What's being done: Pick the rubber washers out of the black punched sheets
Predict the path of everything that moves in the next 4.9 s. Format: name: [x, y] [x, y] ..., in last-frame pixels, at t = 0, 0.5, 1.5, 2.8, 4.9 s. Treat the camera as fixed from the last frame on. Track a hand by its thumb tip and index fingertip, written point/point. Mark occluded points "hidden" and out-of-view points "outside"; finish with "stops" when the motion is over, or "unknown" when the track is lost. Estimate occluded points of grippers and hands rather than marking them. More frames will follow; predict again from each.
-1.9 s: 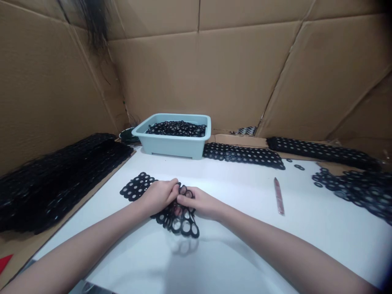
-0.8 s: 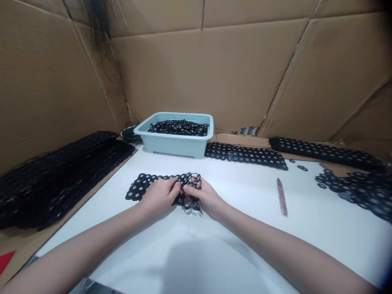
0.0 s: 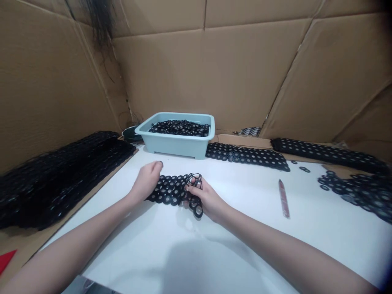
left hand: [164, 167]/[161, 178] [181, 188]/[179, 193] [179, 181]/[176, 191] [188, 192]/[182, 199] unknown

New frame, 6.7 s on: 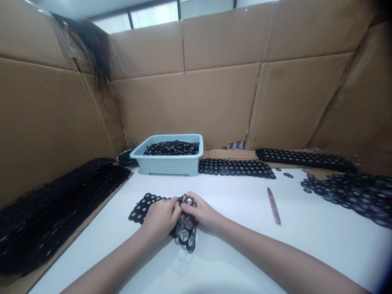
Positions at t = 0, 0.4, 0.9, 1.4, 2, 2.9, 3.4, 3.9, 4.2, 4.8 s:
black punched rubber sheet: [171, 214] [171, 218] [173, 209] [174, 208] [176, 211] [175, 209] [175, 214] [178, 221] [179, 221] [177, 225]
left hand: [176, 202]/[175, 212] [174, 198]/[172, 210] [174, 204]/[172, 216] [169, 202]/[169, 212] [177, 207]/[178, 216] [181, 213]/[180, 220] [163, 191]/[163, 204] [179, 206]/[179, 214] [182, 211]/[179, 216] [159, 189]/[158, 201]
right hand: [180, 203]/[185, 203] [180, 208]/[185, 205] [182, 201]/[189, 200] [185, 211]/[189, 196] [187, 205]/[187, 197] [182, 205]/[189, 197] [183, 215]/[183, 202] [181, 212]/[180, 207] [181, 207]/[180, 209] [176, 214]/[179, 214]

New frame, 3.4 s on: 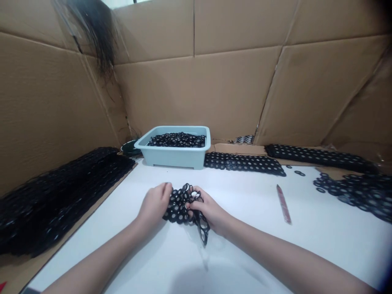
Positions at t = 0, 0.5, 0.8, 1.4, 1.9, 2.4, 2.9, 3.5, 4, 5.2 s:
black punched rubber sheet: [181, 206] [183, 213] [185, 213] [182, 217] [182, 218] [184, 221] [183, 221] [186, 217] [186, 217] [185, 207]
left hand: [168, 182]/[168, 195] [184, 198]/[184, 206] [188, 204]/[184, 208] [164, 180]/[163, 192] [182, 195]/[179, 206] [177, 190]/[175, 202] [178, 189]/[178, 205] [180, 195]/[179, 214] [183, 196]/[182, 214] [158, 177]/[162, 191]
right hand: [188, 207]/[188, 195] [187, 205]/[185, 199] [187, 200]/[185, 202] [182, 206]/[185, 207] [185, 199]/[187, 208] [184, 198]/[184, 208] [183, 201]/[182, 209] [185, 197]/[183, 205] [186, 197]/[184, 204] [188, 193]/[191, 197]

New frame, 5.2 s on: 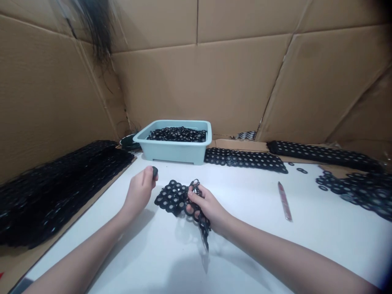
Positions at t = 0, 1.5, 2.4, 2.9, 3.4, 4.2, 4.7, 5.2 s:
black punched rubber sheet: [184, 204] [183, 200] [180, 195] [187, 192] [192, 206] stops
handful of black rubber washers: [154, 173] [136, 164] hidden hidden hidden hidden hidden hidden
left hand: [157, 172]/[160, 187] [143, 160]/[146, 173] [158, 120]/[157, 124] [176, 164]/[172, 175] [184, 180]/[178, 193] [187, 189]/[187, 199] [167, 176]/[165, 189] [188, 193]/[192, 205]
right hand: [188, 190]/[190, 194] [186, 192]/[188, 193] [187, 193]/[186, 200] [192, 190]/[189, 184] [186, 194]/[187, 195] stops

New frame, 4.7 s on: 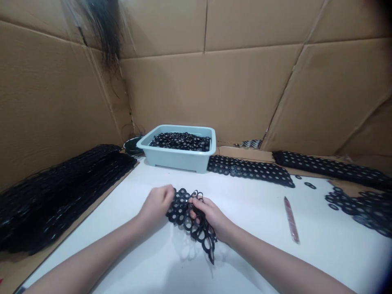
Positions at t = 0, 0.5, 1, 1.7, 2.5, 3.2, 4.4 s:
left hand: [168, 186]/[166, 199] [189, 207]/[193, 219] [185, 205]/[183, 219] [160, 180]/[160, 192] [182, 202]/[181, 212] stops
right hand: [191, 198]/[189, 206] [191, 196]/[188, 206] [185, 210]/[187, 211] [187, 209]/[188, 216] [188, 212]/[188, 206] stops

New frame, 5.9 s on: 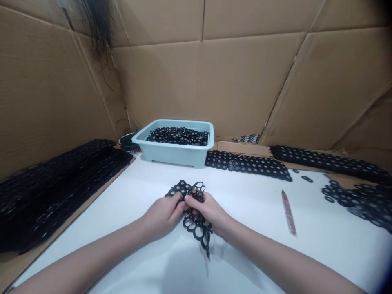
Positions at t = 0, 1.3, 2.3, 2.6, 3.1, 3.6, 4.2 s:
black punched rubber sheet: [192, 211] [192, 213] [189, 217] [190, 217] [195, 222] [188, 222] [192, 228]
left hand: [185, 202]/[184, 209] [180, 192]/[181, 203] [175, 188]/[171, 199] [179, 191]/[176, 201] [186, 201]/[184, 206] [158, 174]/[161, 186] [187, 205]/[180, 202]
right hand: [187, 196]/[187, 204] [183, 201]/[186, 209] [180, 206]/[182, 209] [181, 203]/[183, 208] [188, 199]/[185, 212] [183, 202]/[181, 207] [182, 205]/[181, 215]

